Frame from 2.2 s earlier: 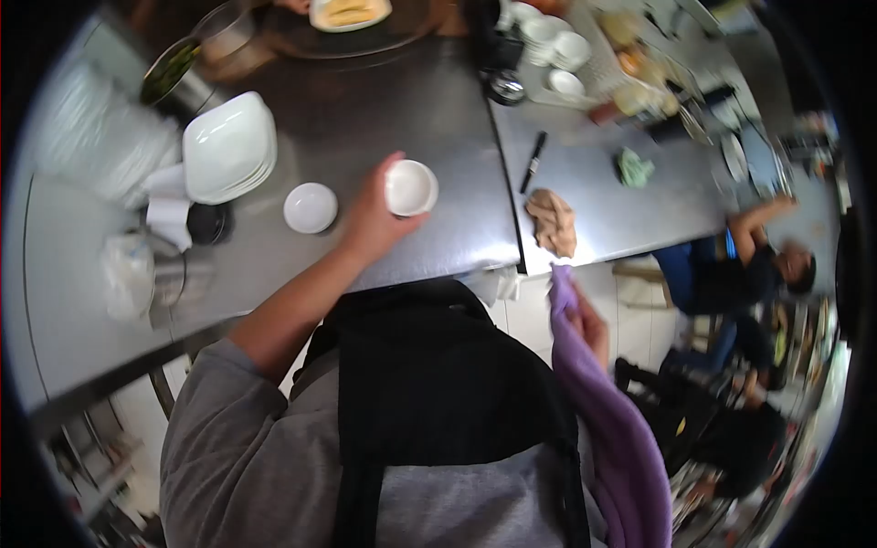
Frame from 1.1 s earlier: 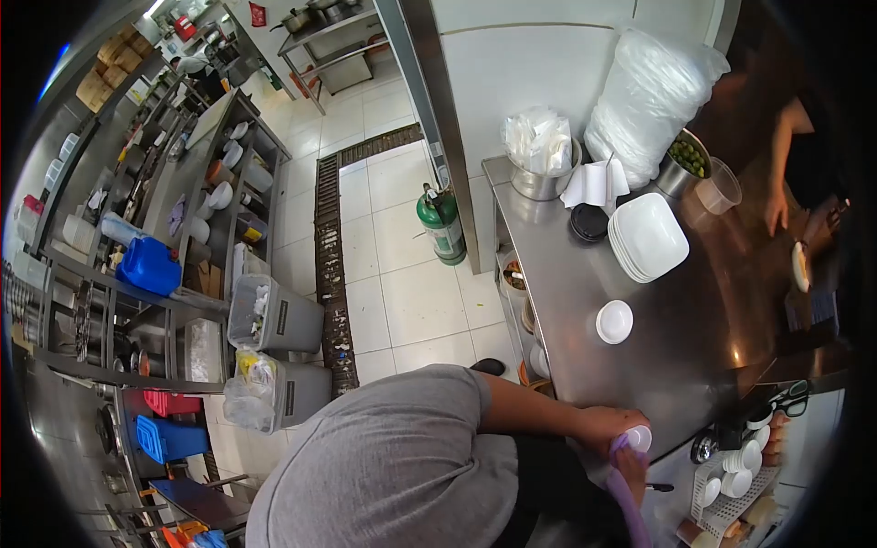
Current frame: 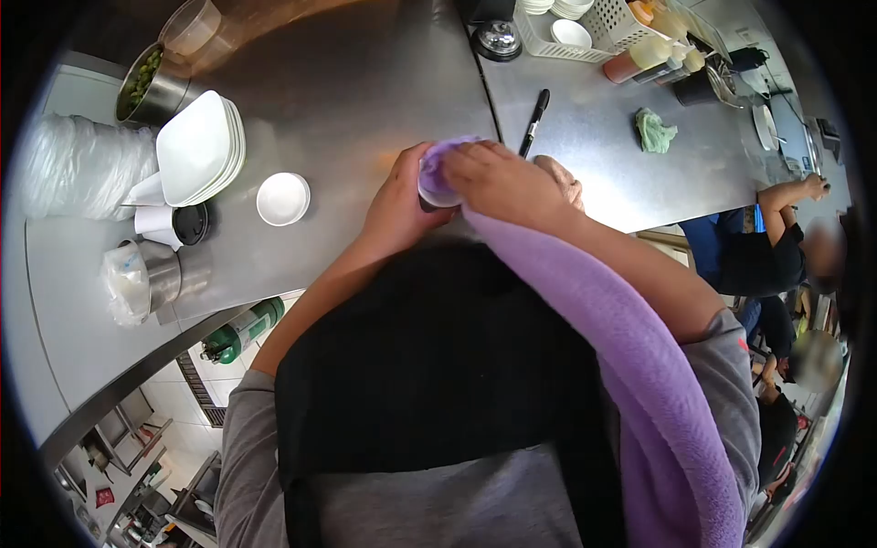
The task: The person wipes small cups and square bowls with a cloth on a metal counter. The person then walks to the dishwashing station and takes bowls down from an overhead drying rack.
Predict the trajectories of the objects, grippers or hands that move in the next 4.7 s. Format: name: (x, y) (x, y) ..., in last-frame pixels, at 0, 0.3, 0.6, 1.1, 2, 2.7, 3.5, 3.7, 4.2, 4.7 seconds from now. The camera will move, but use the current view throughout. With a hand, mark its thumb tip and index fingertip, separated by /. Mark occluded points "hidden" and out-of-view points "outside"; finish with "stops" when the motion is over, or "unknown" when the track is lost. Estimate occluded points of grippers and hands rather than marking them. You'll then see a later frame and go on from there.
purple cloth: (630, 336) (639, 300) (643, 263) (632, 261) (572, 230) (628, 263) (661, 288) (651, 282) (642, 268) (640, 267)
stack of small white cups: (438, 185) (439, 171) (443, 172) hidden hidden (425, 176) (435, 191) (440, 170) (444, 163) (441, 174)
small white cup: hidden (429, 166) (416, 168) (406, 175) (347, 170) (349, 141) stops
small white cup: hidden hidden hidden hidden hidden hidden hidden hidden (447, 158) (442, 129)
left hand: (451, 205)/(432, 146) (445, 198)/(431, 139) (435, 206)/(437, 198) (436, 210)/(443, 196) (433, 199)/(449, 179) (377, 181)/(386, 147) (455, 206)/(441, 145) (455, 209)/(437, 140) (452, 185)/(446, 170) (423, 141)/(431, 134)
right hand: (467, 196)/(452, 173) (502, 198)/(473, 188) (545, 171)/(533, 148) (509, 147)/(499, 112) (453, 107)/(416, 129) (482, 144)/(475, 115) (457, 209)/(452, 176) (467, 210)/(455, 190) (521, 111)/(501, 125) (521, 112)/(497, 114)

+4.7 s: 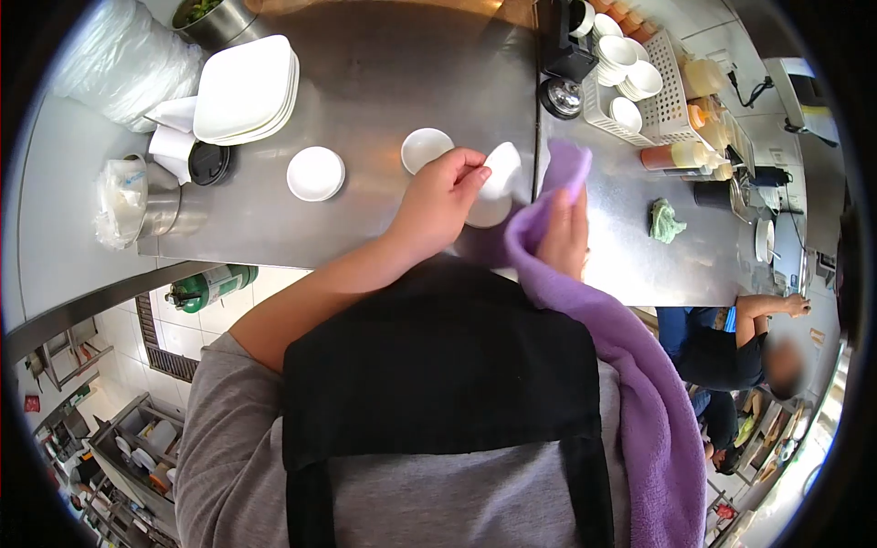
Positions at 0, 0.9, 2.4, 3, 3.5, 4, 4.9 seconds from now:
purple cloth: (630, 342) (644, 354) (640, 351) (636, 345) (633, 350) (639, 361) (639, 352)
stack of small white cups: (488, 210) (488, 210) (488, 210) (488, 210) (460, 210) (469, 211) (491, 207)
small white cup: (500, 169) hidden (564, 187) (445, 148) (437, 144) stops
left hand: (484, 175)/(490, 170) (499, 211)/(514, 201) (535, 216)/(545, 193) (442, 171)/(447, 159) (471, 228)/(472, 159) (477, 235)/(484, 165) (477, 232)/(489, 161)
right hand: (577, 182)/(553, 173) (513, 159)/(512, 173) (551, 157)/(522, 173) (543, 187)/(563, 164) (466, 223)/(473, 186) (492, 247)/(472, 220) (541, 206)/(524, 188)

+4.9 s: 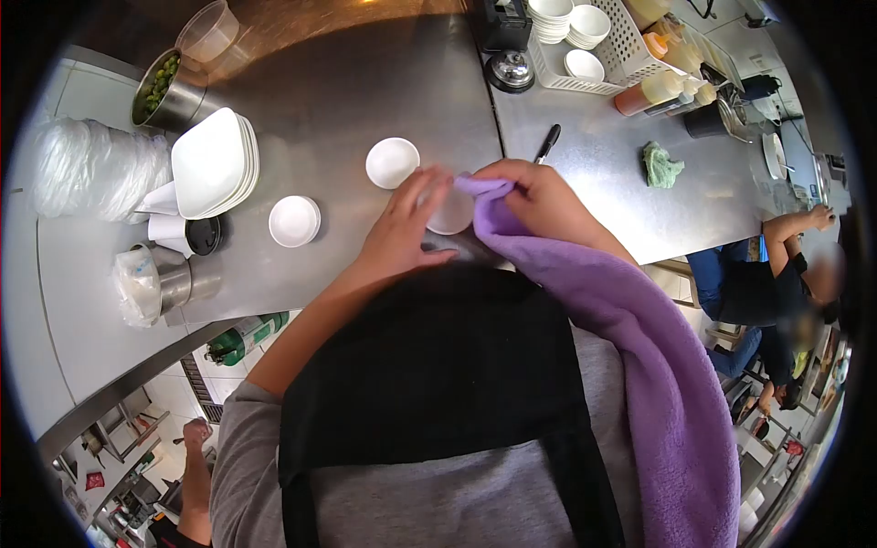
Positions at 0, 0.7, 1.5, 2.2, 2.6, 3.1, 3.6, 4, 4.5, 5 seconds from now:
purple cloth: (644, 322) (650, 343) (649, 341) (652, 350) (656, 347) (643, 350) (645, 366) (639, 374) (641, 334) (660, 350)
small white cup: hidden hidden hidden (397, 196) (385, 172) (394, 161) stops
small white cup: hidden hidden hidden hidden hidden hidden hidden hidden (451, 204) (433, 188)
left hand: (450, 236)/(436, 165) (448, 202)/(467, 177) (432, 211)/(444, 181) (378, 161)/(422, 148) (361, 146)/(377, 136) (451, 242)/(435, 172) (455, 236)/(451, 176) (461, 240)/(457, 175) (447, 244)/(466, 219) (456, 179)/(490, 171)
right hand: (502, 193)/(478, 180) (465, 187)/(445, 159) (438, 182)/(440, 172) (428, 230)/(410, 195) (499, 201)/(481, 189) (450, 223)/(442, 194) (479, 241)/(447, 215) (477, 214)/(461, 200) (538, 184)/(527, 155) (455, 170)/(461, 162)

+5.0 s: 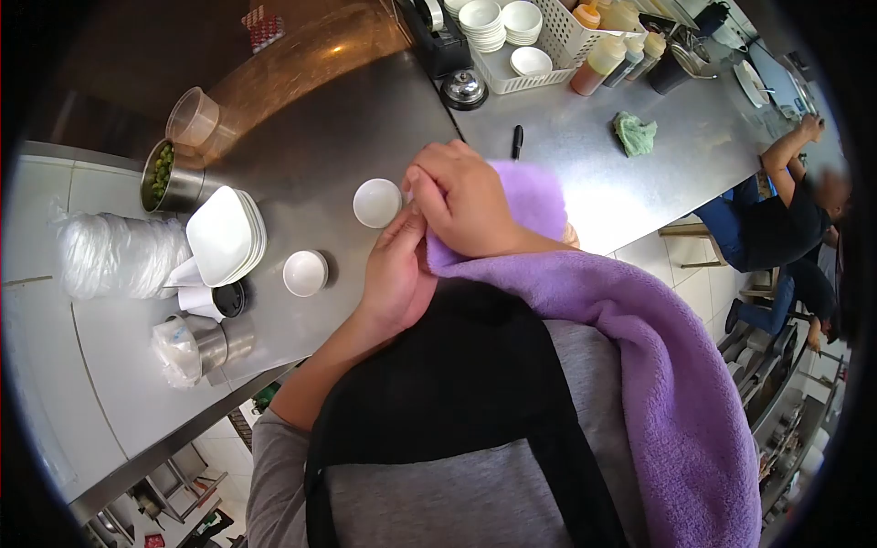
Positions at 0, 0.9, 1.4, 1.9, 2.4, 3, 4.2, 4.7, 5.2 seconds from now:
purple cloth: (651, 315) (641, 299) (658, 353) (645, 393) (656, 371) (644, 348) (653, 336) (646, 316) (652, 333)
stack of small white cups: (436, 232) (436, 232) (427, 236) (427, 235) (436, 231) (440, 220) (440, 220) (440, 220) (427, 213)
small white cup: (416, 218) (380, 200) (375, 203) (375, 203) (375, 203) (375, 203) (375, 203) hidden hidden
small white cup: hidden hidden hidden hidden hidden (462, 214) (459, 192) (368, 193) (363, 206)
left hand: (414, 207)/(444, 191) (382, 225)/(390, 197) (450, 257)/(429, 196) (448, 252)/(426, 202) (453, 250)/(429, 202) (448, 246)/(450, 231) (419, 210)/(438, 191) (369, 222)/(373, 210) (444, 244)/(417, 195)
right hand: (410, 200)/(415, 191) (497, 181)/(482, 163) (442, 261)/(425, 233) (461, 259)/(439, 243) (482, 239)/(448, 231) (506, 193)/(494, 180) (423, 134)/(419, 156) (487, 159)/(482, 158) (433, 246)/(424, 225)

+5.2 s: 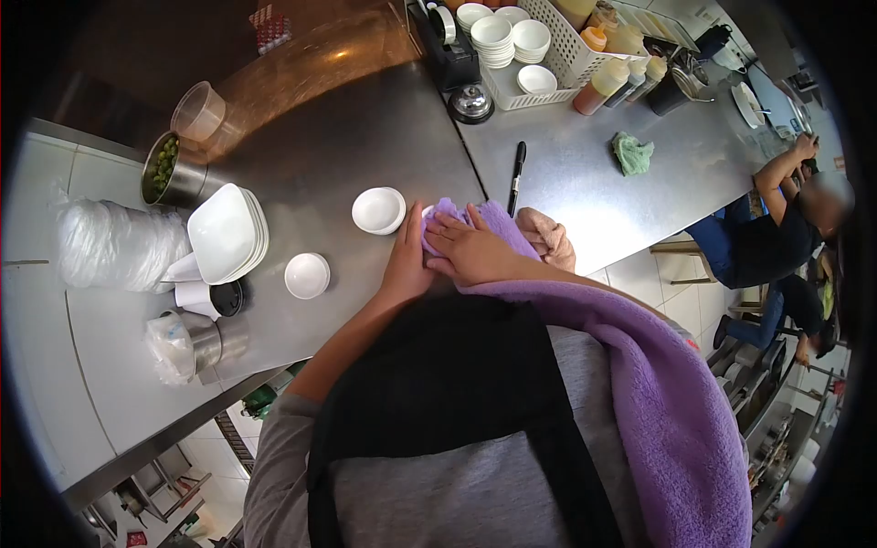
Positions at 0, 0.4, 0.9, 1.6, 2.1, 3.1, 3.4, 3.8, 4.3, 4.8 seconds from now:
purple cloth: (644, 342) (644, 351) (654, 343) (646, 349) (653, 337) (662, 335) (663, 333) (656, 328) (649, 358) (655, 352)
stack of small white cups: (430, 222) (429, 242) (437, 232) (443, 227) (450, 223) (437, 238) (439, 242) (443, 238) (448, 233) (454, 226)
small white cup: hidden hidden (439, 230) (414, 209) (393, 189) (362, 205) stops
small white cup: hidden hidden hidden hidden hidden hidden hidden (440, 224) (411, 204) (376, 181)
left hand: (446, 253)/(423, 204) (449, 252)/(433, 205) (459, 252)/(434, 203) (372, 179)/(437, 165) (379, 167)/(379, 150) (453, 254)/(435, 207) (454, 257)/(437, 207) (461, 251)/(432, 197) (385, 181)/(442, 156) (370, 171)/(364, 144)
right hand: (437, 254)/(429, 233) (456, 255)/(432, 239) (478, 236)/(455, 236) (412, 220)/(398, 186) (399, 222)/(395, 192) (463, 238)/(440, 225) (462, 238)/(445, 232) (508, 186)/(481, 161) (423, 218)/(422, 156) (410, 250)/(407, 198)

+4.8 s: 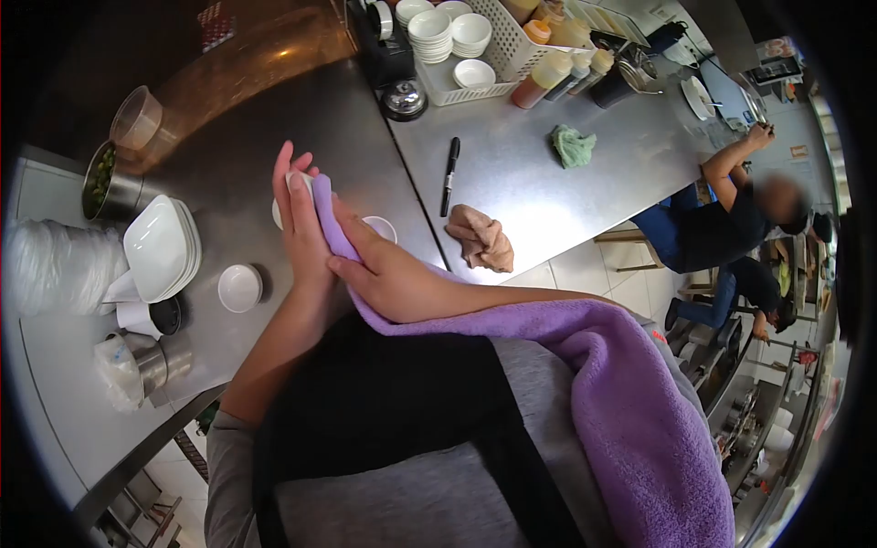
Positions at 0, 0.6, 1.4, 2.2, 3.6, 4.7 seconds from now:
purple cloth: (603, 349) (602, 352) (610, 345) (601, 359) (594, 341) (584, 332)
stack of small white cups: (380, 230) (371, 242) (364, 240) (363, 247) hidden (355, 244)
small white cup: (300, 186) (295, 204) (295, 204) (295, 204) hidden hidden
small white cup: hidden hidden hidden hidden (283, 180) (292, 201)
left hand: (290, 176)/(287, 147) (381, 264)/(360, 206) (376, 259)/(364, 206) (374, 259)/(361, 211) (264, 164)/(272, 142) (378, 257)/(353, 207)
right hand: (333, 258)/(329, 203) (412, 228)/(415, 187) (404, 244)/(377, 230) (394, 254)/(369, 243) (350, 250)/(325, 220) (373, 262)/(362, 248)

